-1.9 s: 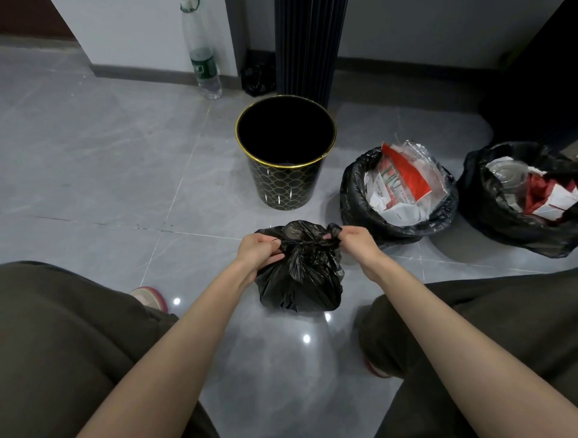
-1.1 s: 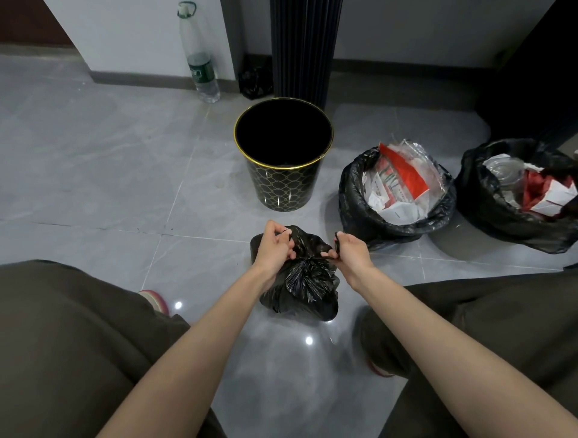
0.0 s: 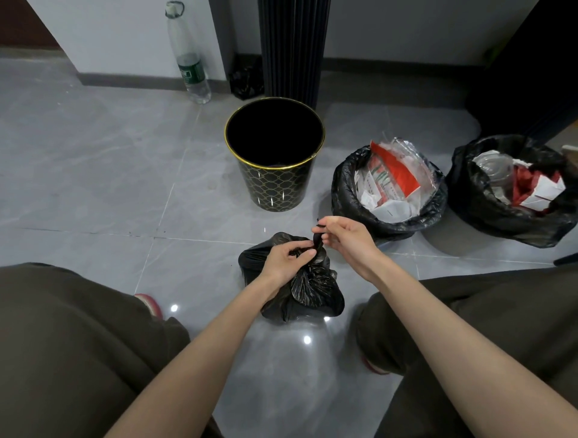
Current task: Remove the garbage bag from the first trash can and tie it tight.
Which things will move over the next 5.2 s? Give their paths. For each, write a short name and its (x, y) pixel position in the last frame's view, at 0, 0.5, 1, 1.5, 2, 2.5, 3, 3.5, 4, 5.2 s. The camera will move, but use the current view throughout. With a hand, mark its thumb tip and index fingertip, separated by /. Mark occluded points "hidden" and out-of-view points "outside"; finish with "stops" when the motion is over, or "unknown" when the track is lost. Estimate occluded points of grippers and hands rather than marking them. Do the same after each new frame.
small knotted black garbage bag: (296, 282) (296, 282) (294, 280) (290, 281) (287, 280) (289, 283) (299, 289) (302, 292) stops
left hand: (316, 251)/(315, 244) (300, 241)/(308, 239) (291, 241)/(301, 243) (279, 267)/(288, 251) (263, 272)/(280, 258) (276, 257)/(273, 269) (302, 249)/(297, 256) (311, 245)/(299, 243) (297, 269)/(293, 266) (303, 251)/(302, 251)
right hand: (327, 224)/(317, 224) (320, 243)/(314, 238) (306, 243)/(303, 250) (305, 247)/(297, 253) (303, 246)/(293, 252) (312, 242)/(303, 254) (303, 253)/(297, 263) (306, 264)/(321, 277) (311, 249)/(307, 261) (324, 266)/(334, 248)

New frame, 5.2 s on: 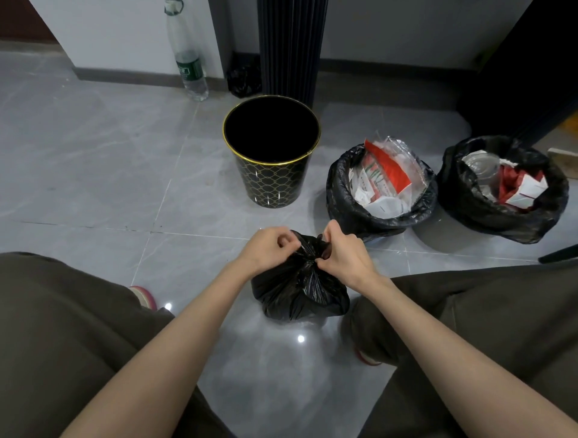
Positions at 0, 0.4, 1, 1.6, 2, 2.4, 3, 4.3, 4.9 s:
small knotted black garbage bag: (300, 282) (294, 282) (301, 286) (302, 285) (300, 285) (301, 289) (297, 289) (231, 219) (177, 148)
left hand: (298, 243)/(298, 243) (299, 249)/(299, 253) (298, 244)/(302, 242) (281, 248)/(291, 251) (275, 250)/(283, 254) (287, 261)/(269, 256) (284, 266)/(277, 267) (221, 184)/(221, 187) (158, 121)/(158, 120)
right hand: (319, 258)/(328, 240) (314, 263)/(322, 251) (303, 245)/(300, 241) (306, 245)/(313, 252) (314, 246)/(319, 254) (306, 245)/(299, 230) (292, 251)/(293, 245) (238, 190)/(242, 181) (179, 124)/(184, 119)

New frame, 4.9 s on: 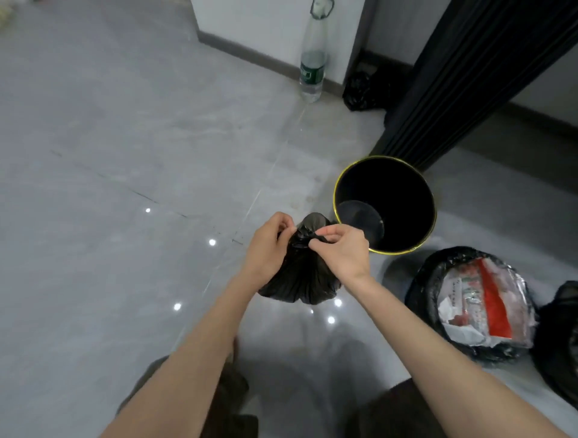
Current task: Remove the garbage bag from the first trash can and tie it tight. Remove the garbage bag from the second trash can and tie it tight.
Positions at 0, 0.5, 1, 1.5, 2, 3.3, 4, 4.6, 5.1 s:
small knotted black garbage bag: (302, 266) (205, 112) outside outside outside (214, 44) (218, 46) stops
left hand: (291, 227)/(292, 231) outside outside outside outside outside outside outside unknown
right hand: (311, 241)/(315, 232) outside outside outside outside outside outside outside unknown

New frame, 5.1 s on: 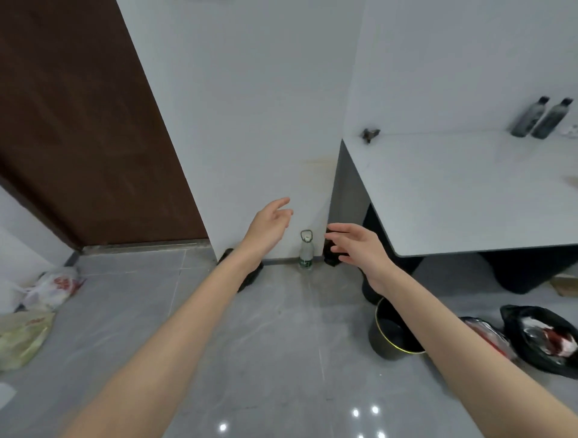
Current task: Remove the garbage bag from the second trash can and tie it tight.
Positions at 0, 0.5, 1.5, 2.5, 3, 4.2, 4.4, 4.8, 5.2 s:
black garbage bag with red and white wrappers: (486, 340) (486, 340) (486, 340) (486, 340) (486, 340) (486, 340) (479, 354) (475, 357) (468, 361)
left hand: (288, 209)/(290, 197) (398, 327)/(394, 299) outside (523, 320)/(511, 313) (471, 340)/(464, 333) (479, 366)/(471, 356) (474, 362)/(467, 353) (469, 363)/(458, 354) (460, 373)/(448, 366)
right hand: (329, 235)/(326, 229) (496, 376)/(485, 353) outside (554, 340)/(543, 336) (492, 351)/(485, 346) (504, 383)/(495, 373) (499, 389)/(486, 376) (491, 391)/(479, 383) (484, 397)/(472, 388)

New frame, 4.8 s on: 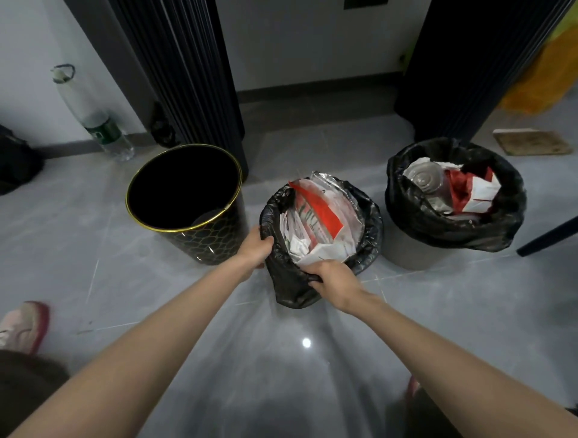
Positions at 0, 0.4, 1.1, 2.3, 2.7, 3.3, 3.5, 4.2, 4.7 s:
black garbage bag with red and white wrappers: (321, 236) (305, 243) (301, 270) (262, 337) (269, 329) (269, 330) (274, 327) (277, 318) (272, 315)
left hand: (272, 235)/(267, 225) (247, 256)/(244, 249) (237, 294)/(239, 296) (173, 319)/(178, 299) (180, 330)/(182, 311) (190, 325)/(191, 296) (189, 317)/(198, 292) (177, 313)/(184, 294) (169, 301)/(185, 303)
right hand: (313, 283)/(298, 273) (295, 296)/(281, 283) (281, 338)/(272, 316) (276, 369)/(280, 352) (342, 309)/(350, 305) (341, 327)/(341, 332) (355, 292)/(352, 297) (287, 260)/(307, 258) (275, 261)/(296, 253)

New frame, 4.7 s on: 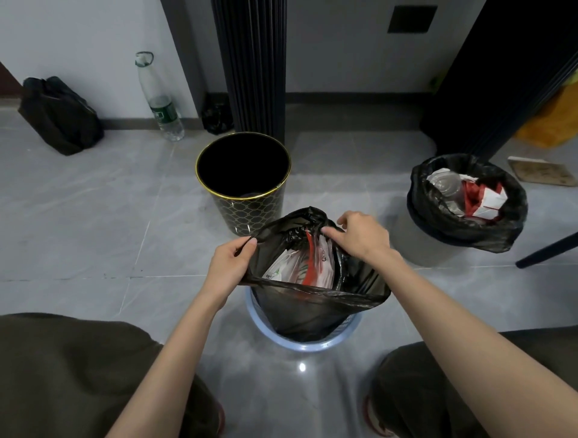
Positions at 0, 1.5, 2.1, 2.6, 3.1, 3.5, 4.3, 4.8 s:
black garbage bag with red and white wrappers: (310, 274) (311, 291) (305, 291) (315, 279) (317, 282) (297, 287) (298, 284) (348, 226)
light blue plastic trash can: (303, 309) (303, 309) (303, 309) (303, 309) (303, 309) (303, 309) (309, 304) (312, 266)
left hand: (254, 237)/(267, 239) (264, 255)/(276, 257) (272, 258)/(262, 246) (343, 317)/(348, 263) (319, 280)/(314, 279) (259, 247)/(254, 267) (263, 303)/(259, 316) (280, 281)/(280, 287)
right hand: (325, 225)/(339, 224) (306, 268)/(302, 271) (291, 253)/(301, 257) (290, 250)/(294, 255) (299, 244)/(294, 252) (285, 254)/(289, 259) (301, 244)/(303, 241) (377, 171)/(375, 168)

